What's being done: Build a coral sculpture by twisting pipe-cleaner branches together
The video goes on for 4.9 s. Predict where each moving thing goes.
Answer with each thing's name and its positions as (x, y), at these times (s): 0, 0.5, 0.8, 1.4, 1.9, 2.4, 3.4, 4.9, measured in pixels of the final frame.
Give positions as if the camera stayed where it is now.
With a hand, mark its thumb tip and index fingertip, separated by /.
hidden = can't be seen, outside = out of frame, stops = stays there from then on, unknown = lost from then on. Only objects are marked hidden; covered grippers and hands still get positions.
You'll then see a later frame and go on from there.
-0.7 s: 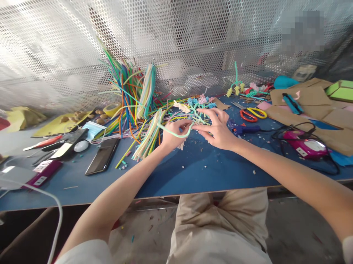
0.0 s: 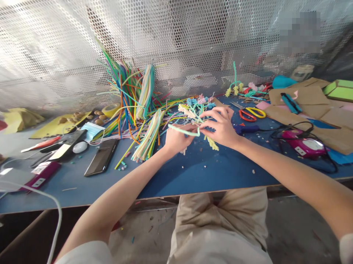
pipe-cleaner coral sculpture with mint stem and cream and yellow branches: (198, 125) (198, 124) (199, 122) (200, 124) (199, 121) (196, 123) (214, 133) (190, 117)
left hand: (195, 131)/(197, 129) (196, 131)/(196, 130) (195, 132)/(198, 130) (198, 128)/(199, 128) (198, 128)/(197, 130) (188, 123)/(189, 122) (197, 136)/(204, 140) (187, 117)/(189, 118)
right hand: (200, 129)/(200, 130) (201, 126)/(201, 121) (199, 128)/(201, 121) (203, 124)/(200, 121) (202, 126)/(203, 121) (207, 128)/(202, 127) (222, 120)/(220, 119) (200, 145)/(200, 148)

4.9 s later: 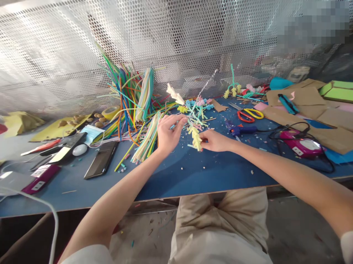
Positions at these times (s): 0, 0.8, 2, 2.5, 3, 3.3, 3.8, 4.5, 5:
pipe-cleaner coral sculpture with mint stem and cream and yellow branches: (189, 119) (196, 123) stops
left hand: (186, 119)/(187, 120) (194, 129)/(196, 126) (196, 129)/(197, 130) (196, 133)/(196, 130) (196, 133)/(195, 129) (196, 133)/(194, 131) (195, 127)/(191, 136) (197, 129)/(194, 132) (198, 129)/(196, 135)
right hand: (199, 147)/(199, 150) (197, 128)/(198, 127) (200, 125)/(200, 128) (198, 128)/(198, 130) (197, 128)/(197, 130) (198, 128)/(197, 130) (197, 129)/(198, 129) (198, 127)/(200, 128) (203, 127)/(196, 127)

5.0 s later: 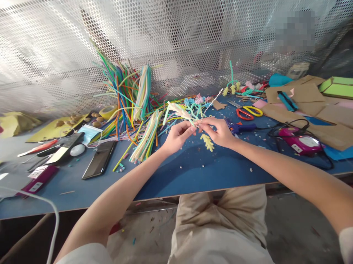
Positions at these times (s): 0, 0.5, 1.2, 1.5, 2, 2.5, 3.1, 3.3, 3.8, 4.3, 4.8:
pipe-cleaner coral sculpture with mint stem and cream and yellow branches: (196, 123) (198, 123) (181, 116) (177, 114) (183, 117) (197, 125) (185, 114) (181, 109) (179, 113) (203, 128) (184, 111)
left hand: (197, 127)/(195, 134) (198, 129)/(194, 134) (179, 114)/(177, 121) (174, 111)/(173, 115) (182, 118)/(182, 119) (195, 129)/(196, 128) (182, 115)/(183, 118) (175, 110)/(177, 114) (176, 113)/(178, 114) (194, 131)/(197, 130) (179, 114)/(180, 116)
right hand: (201, 125)/(194, 126) (199, 126)/(198, 125) (191, 138)/(192, 141) (189, 142)/(194, 149) (196, 135)/(192, 136) (198, 114)/(198, 109) (205, 112)/(204, 112) (200, 128)/(200, 129) (191, 150)/(190, 151) (184, 63)/(206, 95) (203, 109)/(204, 112)

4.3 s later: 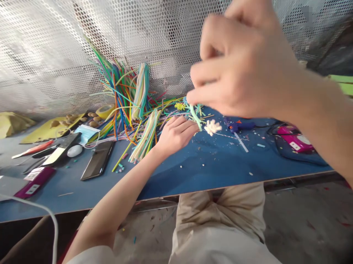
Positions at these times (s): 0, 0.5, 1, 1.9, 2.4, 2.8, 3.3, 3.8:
pipe-cleaner coral sculpture with mint stem and cream and yellow branches: (203, 128) (183, 110) (177, 113) (204, 128) (177, 112) (185, 115) (199, 123) (188, 114)
left hand: (194, 130)/(197, 130) (179, 114)/(180, 115) (173, 111)/(174, 112) (196, 133)/(200, 131) (174, 110)/(176, 113) (183, 118)/(185, 118) (194, 130)/(197, 129) (188, 118)/(188, 119)
right hand: (185, 62)/(206, 95) (202, 108)/(204, 111) (204, 130)/(208, 135) (182, 88)/(197, 85) (209, 116)/(211, 119) (205, 124)/(217, 128) (203, 88)/(207, 88) (213, 114)/(215, 116)

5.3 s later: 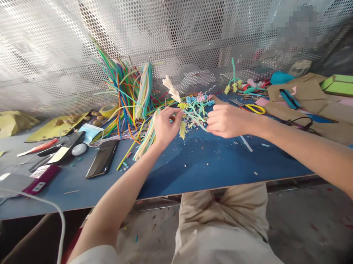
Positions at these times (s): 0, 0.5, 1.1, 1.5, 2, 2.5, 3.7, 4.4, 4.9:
pipe-cleaner coral sculpture with mint stem and cream and yellow branches: (183, 111) (207, 123) (186, 112) (195, 117) (192, 114) (191, 114) (200, 116) (187, 114) (189, 116)
left hand: (183, 112)/(184, 114) (199, 129)/(202, 130) (185, 115)/(187, 117) (194, 123)/(195, 124) (192, 120)/(194, 121) (189, 119)/(189, 120) (193, 125)/(196, 125) (188, 119)/(190, 117) (188, 120)/(190, 119)
right hand: (209, 129)/(216, 132) (201, 96)/(207, 98) (215, 125)/(216, 127) (213, 108)/(213, 110) (208, 111)/(209, 113) (211, 123)/(211, 125) (216, 102)/(212, 103) (209, 114)/(207, 117) (214, 120)/(210, 103)

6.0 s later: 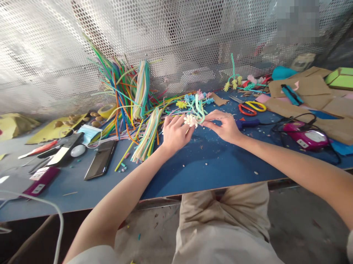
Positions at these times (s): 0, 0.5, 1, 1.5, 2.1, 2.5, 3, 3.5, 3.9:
pipe-cleaner coral sculpture with mint stem and cream and yellow branches: (195, 120) (196, 121) (196, 121) (196, 122) (193, 112) (199, 112) (195, 107) (192, 117) (193, 127)
left hand: (194, 125)/(192, 127) (195, 126)/(193, 127) (195, 125)/(193, 127) (195, 125)/(193, 126) (187, 121)/(190, 121) (191, 123)/(193, 119) (199, 132)/(200, 131) (188, 124)/(193, 127) (198, 127)/(195, 140)
right hand: (203, 124)/(201, 123) (203, 124)/(202, 124) (203, 125)/(202, 124) (203, 124)/(202, 124) (207, 118)/(203, 112) (206, 118)/(203, 120) (210, 111)/(207, 118) (207, 119)/(206, 125) (206, 125)/(203, 127)

